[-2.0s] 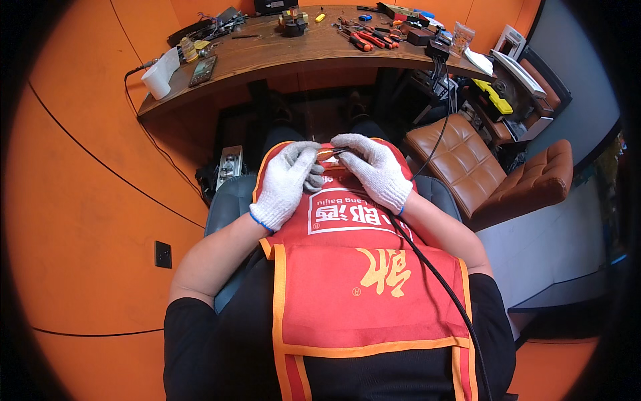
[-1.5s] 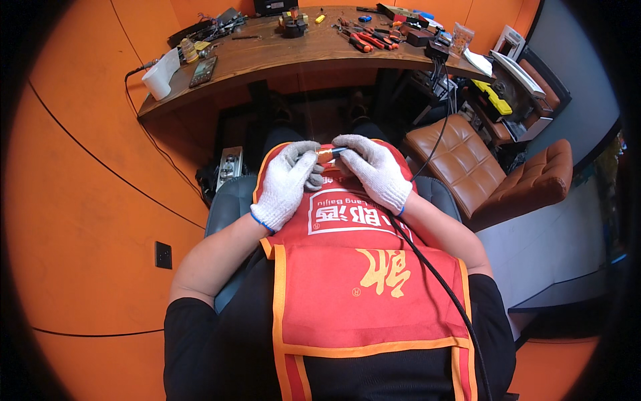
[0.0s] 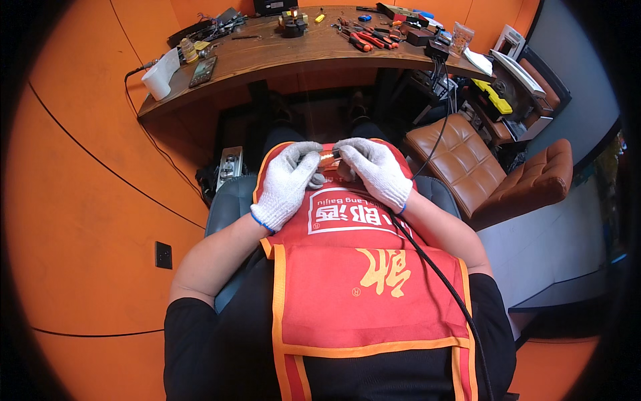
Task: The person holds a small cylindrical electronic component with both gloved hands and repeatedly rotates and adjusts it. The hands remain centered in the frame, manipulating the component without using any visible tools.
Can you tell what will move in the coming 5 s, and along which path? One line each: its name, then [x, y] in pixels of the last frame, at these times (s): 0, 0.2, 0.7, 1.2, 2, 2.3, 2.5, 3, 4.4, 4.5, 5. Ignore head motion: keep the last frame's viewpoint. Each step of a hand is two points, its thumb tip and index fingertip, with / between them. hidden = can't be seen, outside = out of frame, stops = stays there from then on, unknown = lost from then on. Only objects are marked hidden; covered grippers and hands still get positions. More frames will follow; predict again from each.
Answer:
right hand: [343, 156]/[335, 150] [344, 156]/[334, 143] [344, 154]/[336, 143] [346, 151]/[336, 146] [347, 148]/[339, 139] [344, 152]/[337, 140] [345, 150]/[337, 143] [348, 145]/[339, 140] [348, 149]/[339, 148] [350, 144]/[340, 139] [348, 149]/[339, 146]

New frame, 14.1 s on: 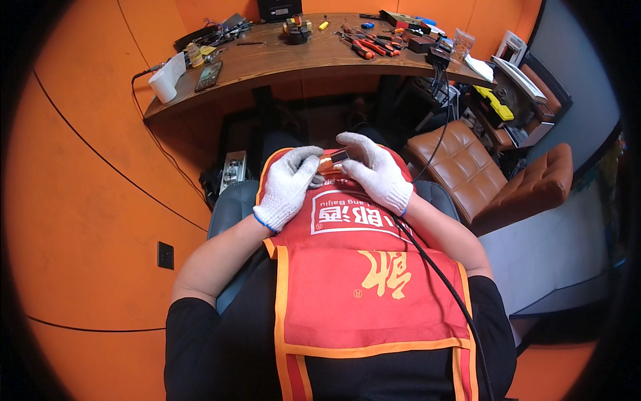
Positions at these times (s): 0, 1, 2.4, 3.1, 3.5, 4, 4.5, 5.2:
left hand: [313, 159]/[318, 153] [317, 167]/[319, 157] [312, 162]/[315, 153] [302, 152]/[310, 153] [300, 165]/[305, 168] [301, 166]/[305, 159] [297, 163]/[302, 157] [300, 165]/[308, 157]
right hand: [346, 158]/[339, 146] [341, 155]/[333, 152] [344, 156]/[334, 151] [337, 136]/[325, 144] [333, 149]/[324, 157] [333, 152]/[323, 149] stops

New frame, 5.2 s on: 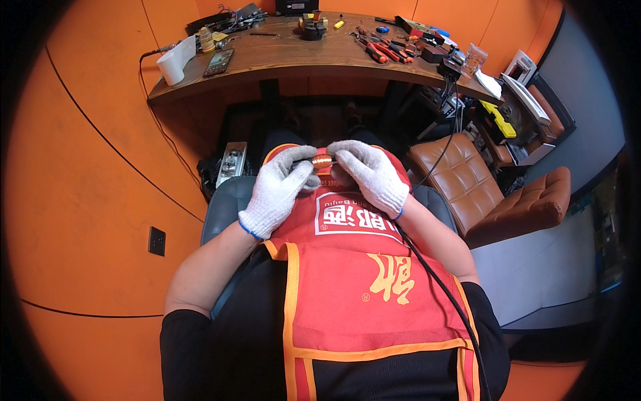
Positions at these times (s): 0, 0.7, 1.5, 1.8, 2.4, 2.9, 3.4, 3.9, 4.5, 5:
copper wire coil on black core: [322, 161] [321, 159] [328, 160] [325, 161] [334, 160] [339, 157] [335, 158] [328, 157] stops
left hand: [305, 162]/[314, 155] [307, 163]/[314, 159] [307, 166]/[316, 156] [304, 159]/[314, 155] [312, 157]/[321, 150] [320, 156]/[328, 151] [312, 153]/[322, 150] [308, 153]/[320, 151] [312, 159]/[319, 153] [306, 155]/[315, 152]
right hand: [341, 153]/[330, 151] [340, 155]/[330, 150] [337, 154]/[333, 157] [337, 155]/[332, 151] [346, 154]/[339, 154] [355, 150]/[347, 148] [347, 159]/[342, 150] [346, 154]/[338, 149] [345, 153]/[338, 146] [342, 158]/[336, 151]

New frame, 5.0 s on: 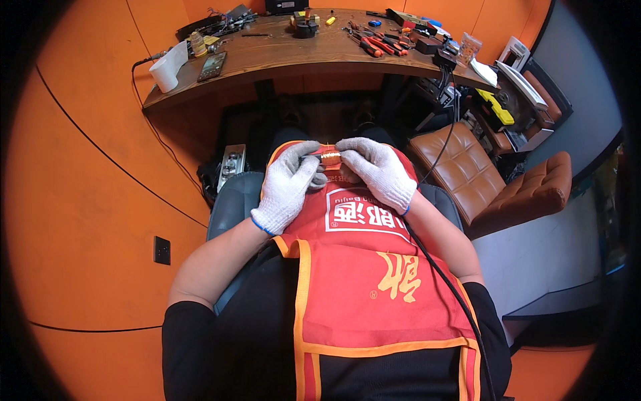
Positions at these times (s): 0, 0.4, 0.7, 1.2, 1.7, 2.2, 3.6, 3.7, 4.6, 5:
left hand: [309, 154]/[317, 151] [311, 158]/[320, 153] [311, 157]/[320, 152] [316, 161]/[322, 152] [313, 159]/[320, 151] [316, 161]/[321, 152] [317, 163]/[320, 152] [317, 165]/[320, 156] [308, 156]/[318, 154] [318, 165]/[321, 149]

